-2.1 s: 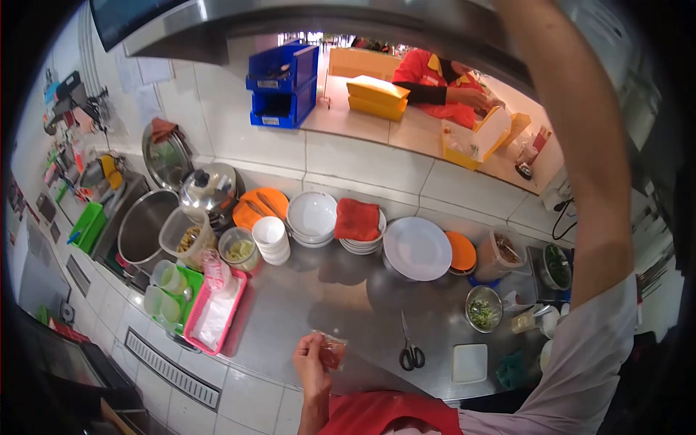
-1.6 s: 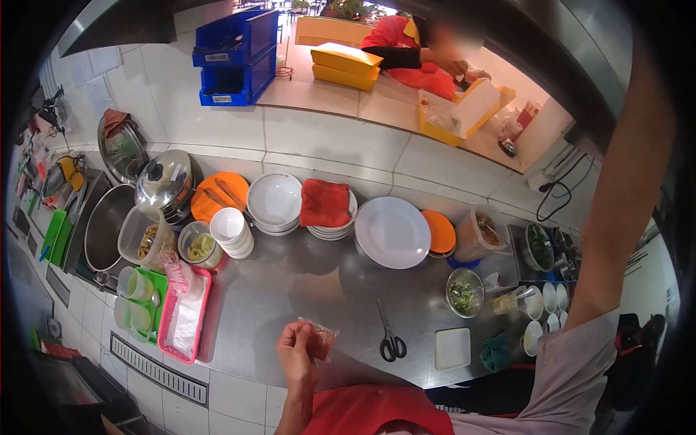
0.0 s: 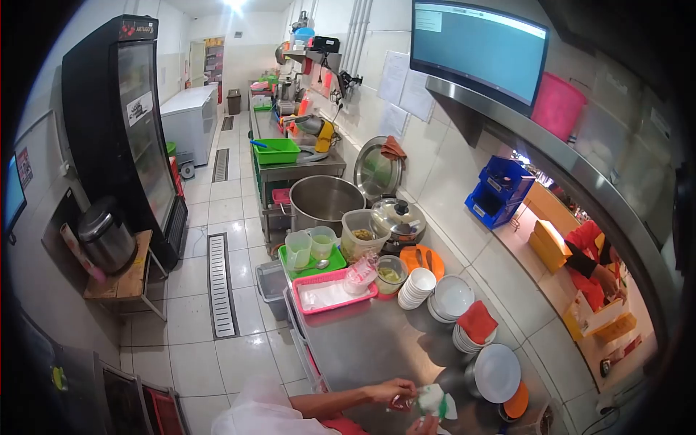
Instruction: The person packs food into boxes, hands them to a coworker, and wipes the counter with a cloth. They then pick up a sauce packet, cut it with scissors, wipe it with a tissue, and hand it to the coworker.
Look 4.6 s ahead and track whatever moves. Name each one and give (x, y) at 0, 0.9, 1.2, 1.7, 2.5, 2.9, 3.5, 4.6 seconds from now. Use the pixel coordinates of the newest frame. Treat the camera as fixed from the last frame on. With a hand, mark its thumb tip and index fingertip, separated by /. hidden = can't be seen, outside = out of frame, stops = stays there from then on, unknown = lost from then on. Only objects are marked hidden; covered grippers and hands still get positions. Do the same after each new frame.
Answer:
clear packet of red sauce: (401, 401) (402, 405) (422, 414) (429, 418) (438, 417) (444, 422) (445, 431) (449, 431)
green and white tissue pack: (434, 401) (406, 388) stops
white tissue: hidden hidden outside (442, 424) (463, 426) (450, 431) outside outside
left hand: (412, 392)/(412, 394) (417, 396)/(417, 400) (432, 404)/(431, 406) (440, 409)/(435, 412) (449, 407)/(447, 408) (456, 423)/(453, 423) stops
right hand: (416, 422)/(423, 416) (400, 432)/(397, 430) (432, 434)/(429, 430) (452, 426)/(459, 418) (463, 432)/(471, 419) (453, 429)/(457, 425) outside outside

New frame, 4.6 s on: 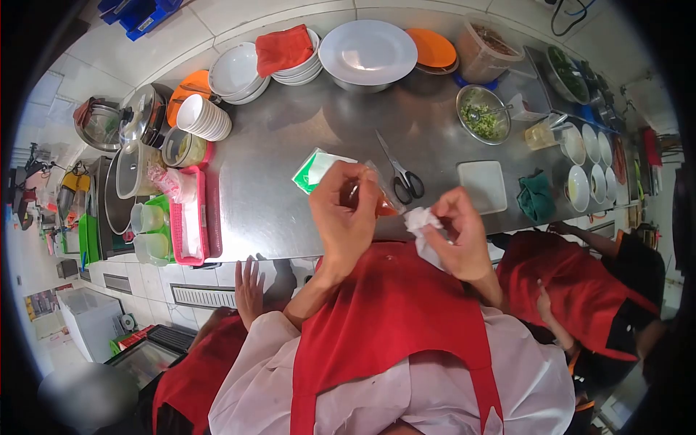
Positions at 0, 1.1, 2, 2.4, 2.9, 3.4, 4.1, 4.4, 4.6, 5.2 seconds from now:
clear packet of red sauce: (377, 196) (367, 201) (358, 204) (378, 208) (362, 201) (363, 177) (363, 170) (361, 169) (362, 170) (356, 185)
white tissue: (425, 229) (424, 223) (385, 187) (412, 228) (392, 202) (432, 200) (429, 200) (423, 186) (405, 186) (395, 186)
left hand: (374, 177)/(373, 181) (355, 173)/(358, 183) (369, 184)/(367, 191) (373, 184)/(369, 190) (370, 179)/(369, 189) (334, 161)/(356, 153) (351, 171)/(348, 159) (352, 170)/(345, 169) (356, 173)/(346, 170) (366, 180)/(364, 172)
right hand: (427, 221)/(441, 206) (430, 224)/(435, 214) (389, 196)/(391, 186) (407, 224)/(411, 214) (389, 206)/(393, 196) (447, 186)/(440, 171) (458, 185)/(441, 166) (444, 178)/(441, 161) (416, 181)/(416, 167) (397, 191)/(400, 176)

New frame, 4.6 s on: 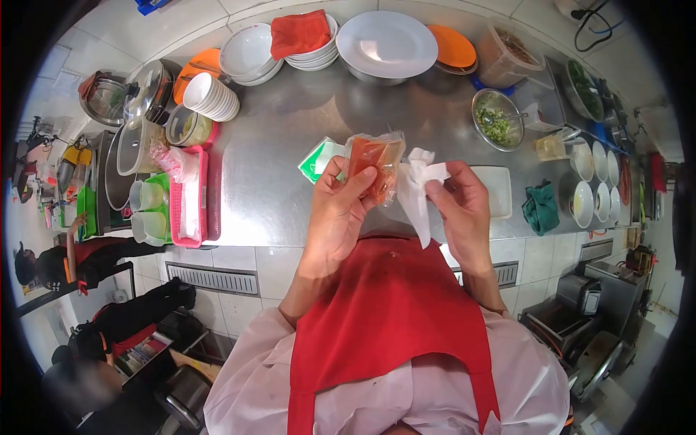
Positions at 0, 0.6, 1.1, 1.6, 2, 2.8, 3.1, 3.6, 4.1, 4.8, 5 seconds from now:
clear packet of red sauce: (375, 167) (369, 183) (377, 195) (392, 218) (380, 218) (370, 210) (376, 214) (386, 219) (387, 234) (403, 227) (401, 231)
white tissue: (419, 188) (409, 188) (418, 205) (419, 180) (396, 200) (424, 212) (382, 215) (403, 238) (425, 231) (415, 191) (410, 186)
left hand: (369, 170)/(359, 166) (380, 179)/(377, 170) (389, 190)/(374, 162) (381, 190)/(382, 191) (376, 189)/(375, 190) (346, 176)/(349, 190) (362, 189)/(363, 195) (373, 193)/(372, 200) (393, 208)/(390, 212) (394, 209)/(398, 209) (396, 204)/(400, 204)
right hand: (431, 185)/(432, 169) (411, 193)/(415, 178) (413, 204)/(418, 190) (428, 190)/(426, 173) (394, 191)/(393, 179) (429, 205)/(431, 203) (379, 200)/(391, 192) (401, 227)/(411, 220) (426, 220)/(433, 218) (407, 186)/(401, 181) (409, 190)/(404, 185)

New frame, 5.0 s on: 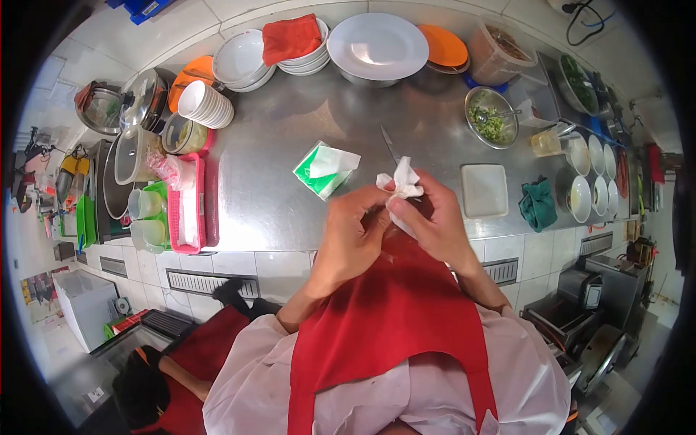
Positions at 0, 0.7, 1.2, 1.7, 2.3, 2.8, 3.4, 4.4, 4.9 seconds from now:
clear packet of red sauce: (394, 233) (398, 230) (386, 228) (372, 236) (351, 220) (362, 221) (355, 210) (342, 184) (362, 131)
white tissue: (401, 188) (402, 171) (388, 191) (386, 219) (411, 215) (389, 239) (372, 221) (420, 212) (391, 116)
left hand: (388, 206)/(392, 206) (388, 203)/(394, 204) (374, 205)/(382, 197) (361, 202)/(363, 200) (317, 189)/(319, 192) (332, 197)/(338, 194) (336, 189)/(338, 188) (307, 152)/(311, 157) (322, 113)/(322, 115)
right hand: (399, 192)/(395, 187) (388, 181)/(388, 175) (393, 200)/(391, 177) (382, 207)/(383, 199) (414, 204)/(406, 192) (382, 232)/(386, 226) (367, 215)/(370, 212) (425, 193)/(414, 193) (371, 110)/(372, 114)

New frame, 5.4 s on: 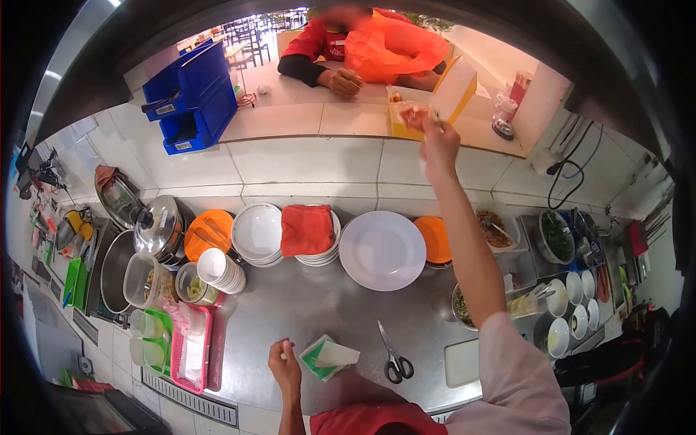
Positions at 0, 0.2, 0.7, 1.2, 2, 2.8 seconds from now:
green and white tissue pack: (327, 357) (327, 357) (327, 357) (286, 341) hidden hidden
black-handled scissors: (394, 357) (394, 357) (394, 357) (391, 366) (397, 367) (418, 353)
left hand: (291, 343)/(290, 346) (309, 357)/(293, 354) (339, 374)/(299, 346) (295, 361)/(244, 340) (342, 360)/(338, 353) (414, 363)/(412, 357)
right hand: (425, 118)/(424, 125) (414, 100)/(413, 107) (428, 317)/(433, 331) (382, 382)/(393, 368) (441, 378)/(442, 385) (509, 358)/(522, 342)

